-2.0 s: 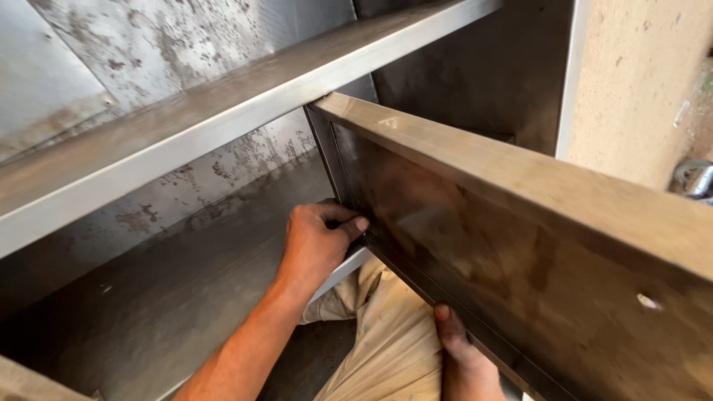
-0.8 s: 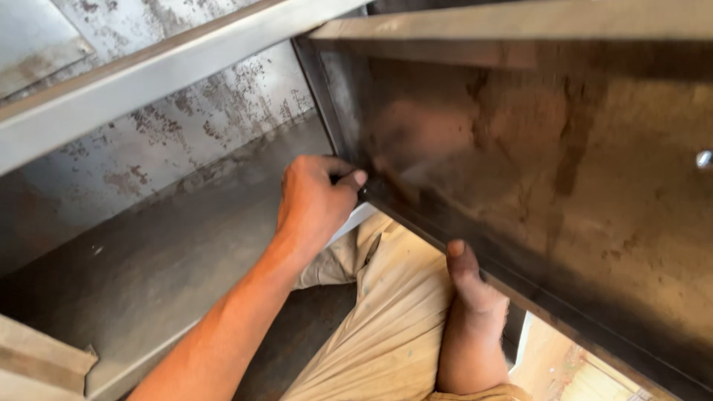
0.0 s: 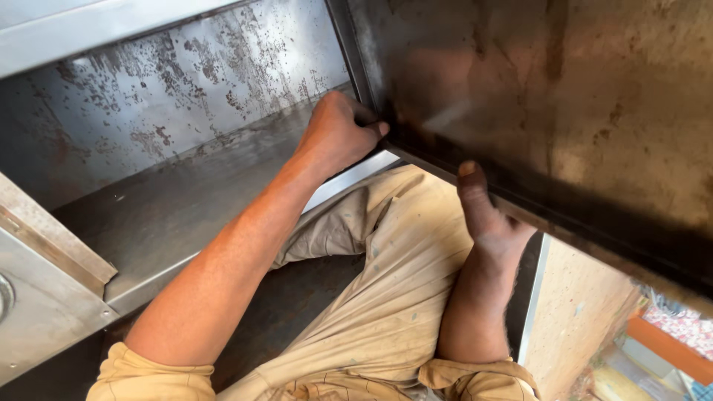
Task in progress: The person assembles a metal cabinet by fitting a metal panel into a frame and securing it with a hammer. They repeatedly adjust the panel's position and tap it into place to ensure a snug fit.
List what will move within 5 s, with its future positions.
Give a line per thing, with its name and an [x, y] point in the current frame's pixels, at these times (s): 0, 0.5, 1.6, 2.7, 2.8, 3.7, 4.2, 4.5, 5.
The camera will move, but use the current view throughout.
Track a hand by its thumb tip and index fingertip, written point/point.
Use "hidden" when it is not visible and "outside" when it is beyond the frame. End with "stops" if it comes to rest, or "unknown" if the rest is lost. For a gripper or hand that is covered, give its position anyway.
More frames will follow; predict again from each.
small metal door panel with keyhole: [546, 95] [539, 98] [526, 104] [561, 97] [561, 99] [547, 92] [528, 56] [641, 72] [570, 57]
left hand: [385, 127]/[376, 125] [400, 131]/[373, 130] [384, 123]/[369, 121] [377, 127]/[369, 123] [372, 130]/[357, 126] [385, 127]/[358, 133] [367, 102]/[342, 107] [405, 137]/[394, 131] [502, 142]/[432, 112]
right hand: [469, 158]/[493, 136] [495, 160]/[530, 135] [479, 151]/[507, 131] [482, 150]/[501, 134] [480, 154]/[493, 138] [483, 156]/[493, 146] [467, 148]/[478, 143] [525, 207]/[558, 209] [436, 189]/[457, 176]

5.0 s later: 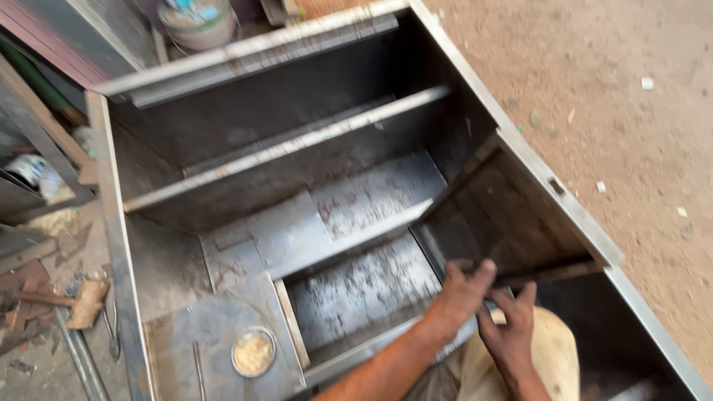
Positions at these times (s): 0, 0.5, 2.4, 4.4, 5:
small metal door panel with keyhole: [513, 223] [496, 229] [431, 246] hidden [497, 244]
left hand: [489, 263]/[469, 264] [451, 194]/[458, 170] [424, 186]/[427, 191] unknown
right hand: [478, 304]/[482, 290] [470, 306]/[489, 295] [420, 237]/[409, 236] [412, 254]/[412, 246] [503, 305]/[535, 293]

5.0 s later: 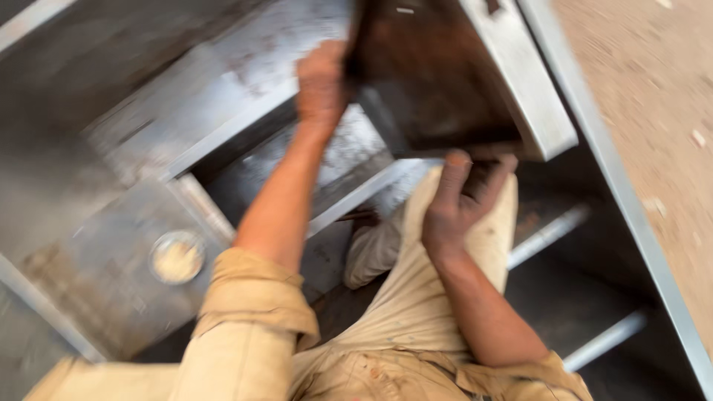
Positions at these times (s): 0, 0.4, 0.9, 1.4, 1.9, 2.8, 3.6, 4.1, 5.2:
small metal door panel with keyhole: [451, 78] [290, 158] [292, 161] [306, 153] [305, 149] [311, 144] stops
left hand: [342, 72]/[347, 37] [213, 168]/[187, 128] [83, 213]/[70, 187] [167, 231]/[102, 188] [144, 201]/[115, 182] [137, 193]/[114, 182] [130, 195]/[112, 184] [128, 193]/[114, 184] [138, 194]/[126, 193]
right hand: [452, 162]/[492, 141] [322, 226]/[329, 213] [290, 246]/[256, 235] [255, 256]/[246, 238] [204, 247]/[207, 227] [211, 241]/[209, 224] [229, 288]/[213, 263] [226, 289]/[208, 270] [240, 294]/[234, 280]

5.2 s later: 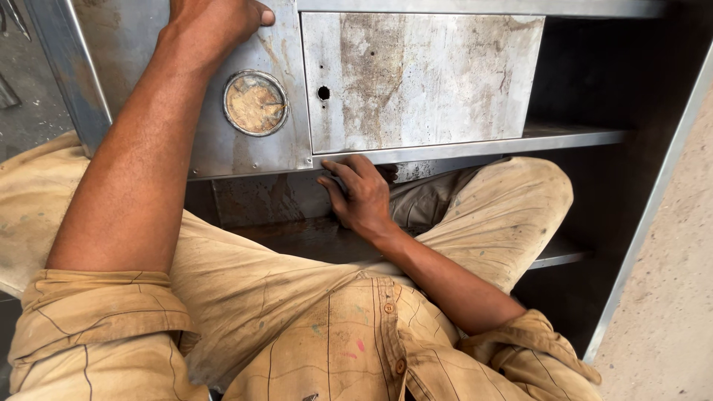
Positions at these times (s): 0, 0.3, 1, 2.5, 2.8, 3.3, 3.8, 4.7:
small metal door panel with keyhole: [419, 81] [419, 81] [419, 81] [419, 81] [419, 81] [419, 81] [433, 86] [441, 82]
round tin lid with yellowish residue: [255, 104] [255, 104] [255, 104] [255, 104] [274, 103] [212, 79] stops
left hand: [270, 14]/[252, 2] [268, 16]/[252, 7] [265, 8]/outside [289, 28]/outside [278, 136]/[265, 71] [292, 181]/[304, 95] [293, 179]/[311, 90] [275, 162]/[306, 89]
right hand: [322, 179]/[326, 163] [307, 169]/[314, 166] [306, 168]/[316, 165] [327, 117]/[340, 106] [329, 118]/[343, 107] [331, 119]/[346, 104] [330, 130]/[343, 103] [334, 132]/[350, 98]

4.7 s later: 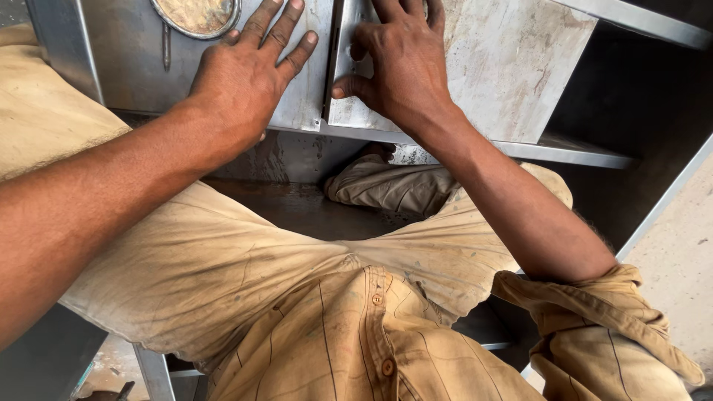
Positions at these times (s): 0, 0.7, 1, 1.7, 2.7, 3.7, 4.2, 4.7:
left hand: [256, 117]/[308, 36] [294, 91]/outside [276, 75]/outside [284, 83]/outside [293, 83]/[269, 33] [291, 136]/[274, 142] [267, 108]/[271, 118] [281, 96]/outside
right hand: [332, 95]/[358, 59] [328, 92]/[353, 60] [329, 102]/[350, 58] [329, 98]/[352, 61] [329, 103]/[353, 56] [335, 173]/[343, 171] [344, 115]/[356, 90] [332, 110]/[347, 54]

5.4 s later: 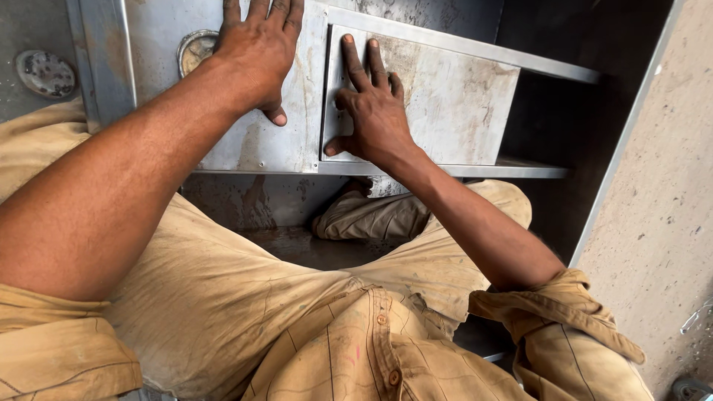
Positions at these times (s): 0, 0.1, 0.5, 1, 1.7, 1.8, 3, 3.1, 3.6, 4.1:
round tin lid with yellowish residue: [200, 55] [200, 55] [200, 55] [200, 55] outside outside outside hidden hidden hidden
short thin metal rod: [200, 101] [200, 101] [200, 101] [200, 101] [200, 101] [200, 101] [269, 82] [334, 137] hidden hidden
left hand: [279, 128]/outside [279, 128]/outside [280, 125]/[260, 73] unknown
right hand: [334, 152]/[340, 112] [333, 150]/[340, 113] [330, 151]/[339, 111] [333, 153]/[339, 113] [290, 141]/[271, 114] [257, 126]/[203, 95] [267, 61]/[279, 33] [329, 116]/[337, 99] [331, 148]/[346, 105] [332, 145]/[346, 114]

